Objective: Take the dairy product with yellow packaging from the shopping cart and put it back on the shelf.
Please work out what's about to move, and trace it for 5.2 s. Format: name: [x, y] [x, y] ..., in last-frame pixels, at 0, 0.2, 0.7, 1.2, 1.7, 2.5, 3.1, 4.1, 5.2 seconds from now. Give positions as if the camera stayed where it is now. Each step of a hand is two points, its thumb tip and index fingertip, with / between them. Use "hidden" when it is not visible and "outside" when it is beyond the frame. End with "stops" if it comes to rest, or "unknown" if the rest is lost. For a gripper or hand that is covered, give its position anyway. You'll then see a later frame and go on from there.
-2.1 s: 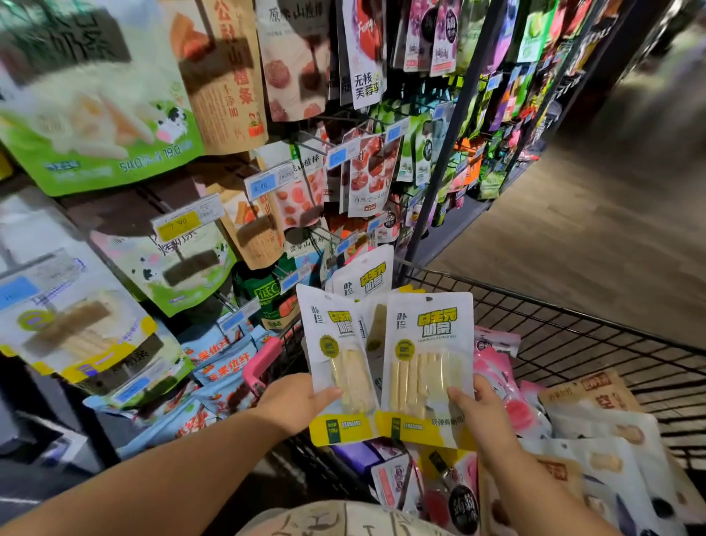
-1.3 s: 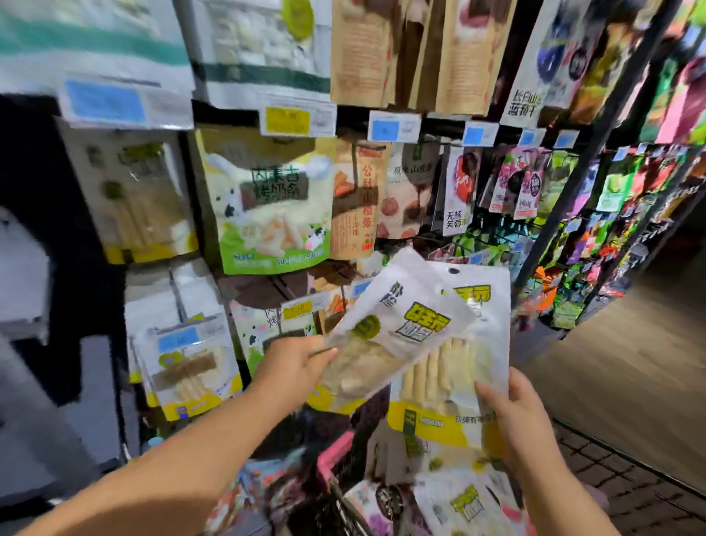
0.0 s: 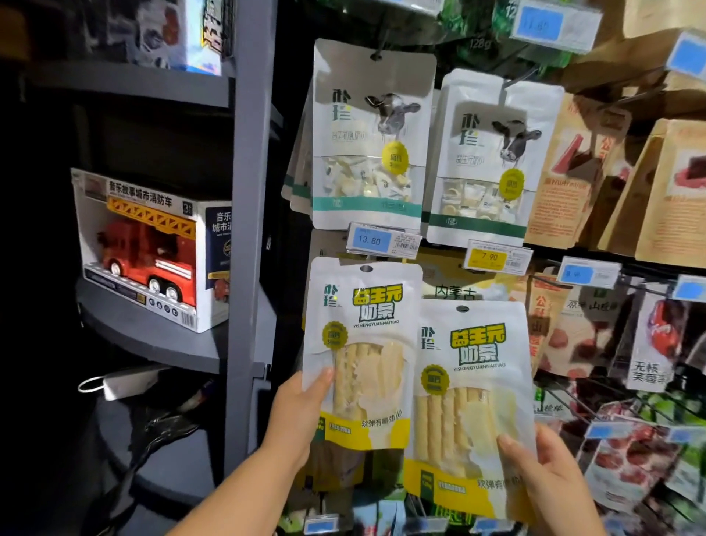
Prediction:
white and yellow milk stick pouch: [362, 351] [361, 341] [355, 331] [351, 325] [313, 298] [313, 298] hidden hidden hidden
white and yellow milk stick pouch: [472, 407] [473, 404] [468, 399] [449, 388] [392, 368] [373, 360] [361, 339] [333, 325] [333, 325]
left hand: [329, 368]/[336, 360] [330, 359]/[337, 351] [328, 349]/[333, 342] [325, 345]/[329, 343] [314, 337]/[306, 335] [349, 343]/[344, 326] [335, 319]/[329, 311] [360, 350]/[339, 339] outside
right hand: [497, 440]/[497, 431] [494, 432]/[493, 422] [493, 425]/[492, 407] [481, 418]/[476, 403] [424, 390]/[421, 369] [397, 377]/[397, 358] [380, 354]/[378, 344] [412, 374]/[414, 380] outside

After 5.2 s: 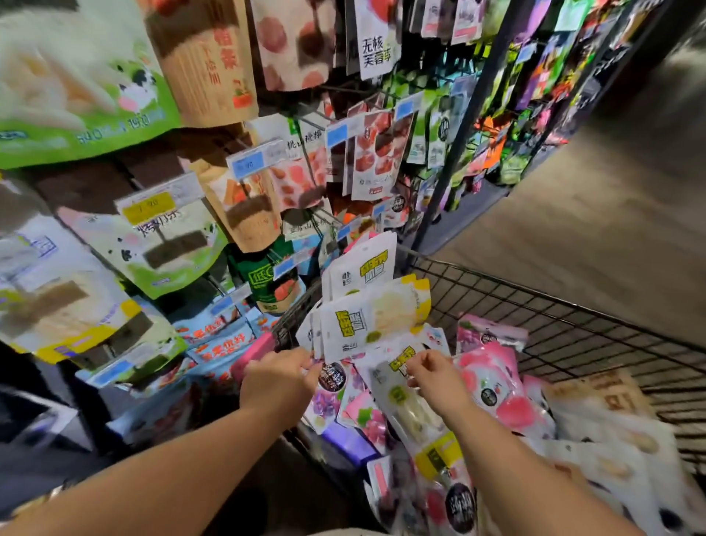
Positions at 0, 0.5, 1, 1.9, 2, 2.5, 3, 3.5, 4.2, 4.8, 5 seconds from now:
white and yellow milk stick pouch: [410, 400] [410, 400] [399, 404] [358, 363] [353, 362] [287, 334] [246, 323] [248, 323] [245, 314] [197, 287] [144, 287]
white and yellow milk stick pouch: [372, 316] [372, 316] [372, 316] [372, 316] [372, 316] [372, 316] [372, 316] [353, 319] [359, 321] [344, 285] [289, 254]
left hand: [317, 368]/[301, 381] [322, 359]/[307, 375] [327, 363]/[305, 383] [344, 368]/[303, 403] [340, 362]/[302, 401] [289, 338]/[289, 344] [242, 322]/[248, 328] [244, 328]/[253, 352] [239, 319]/[246, 334] [164, 286]/[175, 272] [94, 293]/[110, 276]
right hand: [406, 361]/[411, 372] [436, 423]/[455, 413] [424, 413]/[430, 407] [387, 374]/[384, 361] [381, 371]/[382, 362] [384, 341]/[384, 341] [366, 309]/[369, 287] [383, 311]/[380, 287] [388, 317]/[396, 330] [360, 268]/[363, 272] [318, 246]/[322, 249]

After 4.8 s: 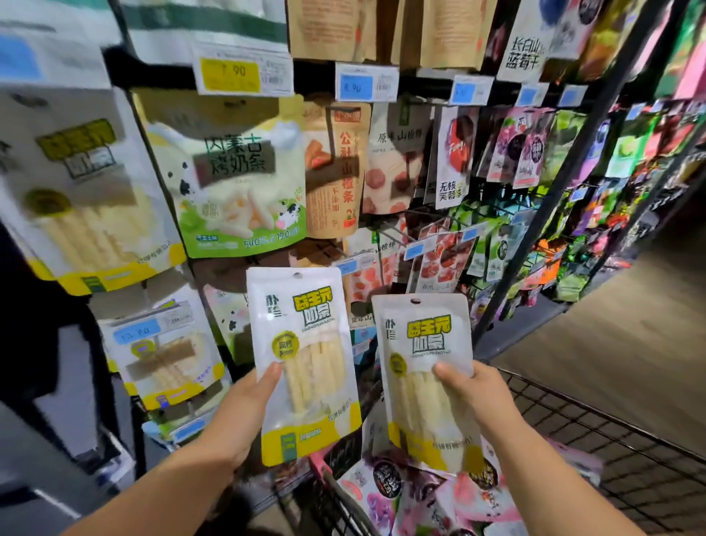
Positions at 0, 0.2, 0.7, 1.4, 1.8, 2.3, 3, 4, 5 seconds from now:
white and yellow milk stick pouch: [303, 362] [271, 356] [133, 324] [57, 255] [55, 235] [42, 234] hidden hidden hidden
white and yellow milk stick pouch: [428, 381] [378, 353] [143, 325] [58, 259] [91, 246] [98, 244] [54, 233] [73, 220] [106, 201]
left hand: [280, 357]/[283, 346] [238, 355]/[242, 342] [80, 334]/[101, 314] [2, 258]/[21, 245] [4, 238]/[30, 231] [0, 226]/[33, 236] [24, 224]/[40, 220] [60, 227]/[34, 216] [67, 207]/[48, 214]
right hand: [433, 367]/[436, 371] [407, 344]/[407, 346] [284, 292]/[288, 293] [211, 225]/[236, 241] [196, 224]/[217, 232] [189, 215]/[173, 215] [119, 201]/[107, 190] [112, 197]/[105, 204] [130, 194]/[152, 223]

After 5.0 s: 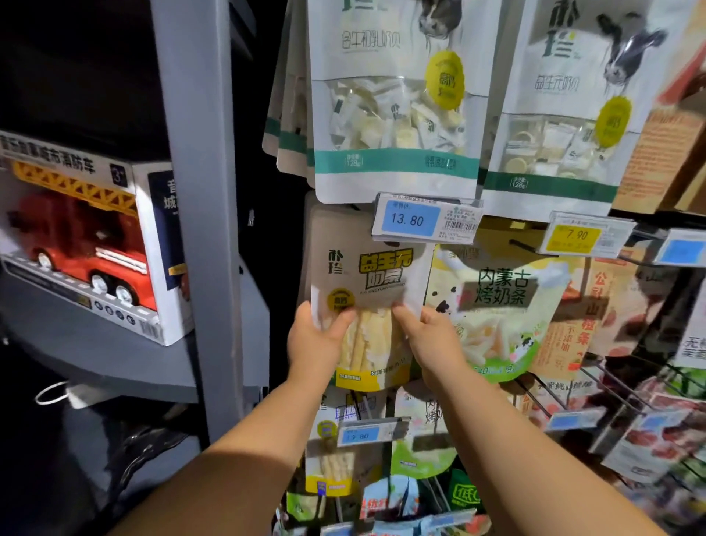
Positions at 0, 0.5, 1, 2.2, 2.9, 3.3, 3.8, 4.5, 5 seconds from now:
white and yellow milk stick pouch: [367, 301] [369, 306] [394, 355] stops
left hand: [351, 308]/[331, 308] [356, 350]/[318, 339] outside/[551, 502] outside outside outside outside outside outside
right hand: [395, 304]/[400, 331] [426, 347]/[427, 371] [580, 491]/[576, 518] outside outside outside outside outside outside

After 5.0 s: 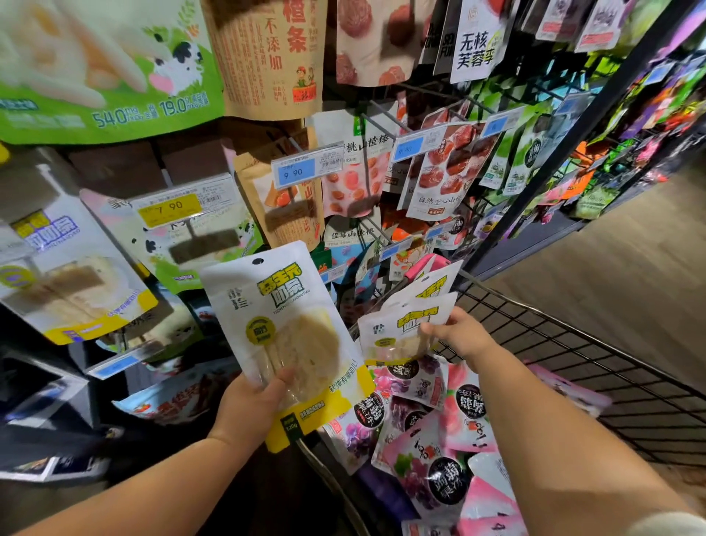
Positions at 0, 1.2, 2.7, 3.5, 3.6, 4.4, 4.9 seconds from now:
white and yellow milk stick pouch: [290, 343] [122, 334] outside outside outside outside outside
white and yellow milk stick pouch: [406, 330] [304, 237] outside outside outside outside outside
left hand: [291, 363]/[292, 362] [180, 322]/[176, 311] outside outside outside outside outside
right hand: [418, 330]/[423, 319] [343, 182]/[342, 175] [10, 123]/outside outside outside outside outside

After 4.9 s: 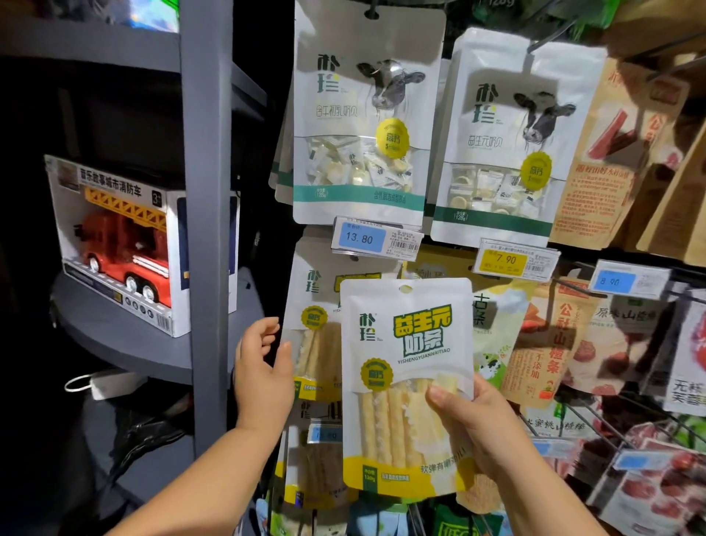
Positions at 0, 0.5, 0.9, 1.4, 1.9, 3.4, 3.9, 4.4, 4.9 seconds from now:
white and yellow milk stick pouch: [408, 387] [364, 363] [353, 355] [349, 345] [344, 322] hidden hidden hidden hidden
left hand: [286, 340]/[278, 321] [353, 385]/[336, 352] [341, 376]/[329, 349] [337, 361]/[323, 341] [325, 340]/[311, 333] outside outside outside outside
right hand: [418, 402]/[423, 381] [384, 375]/[381, 349] [368, 362]/[369, 343] [368, 354]/[366, 337] [357, 332]/[355, 332] outside outside outside outside

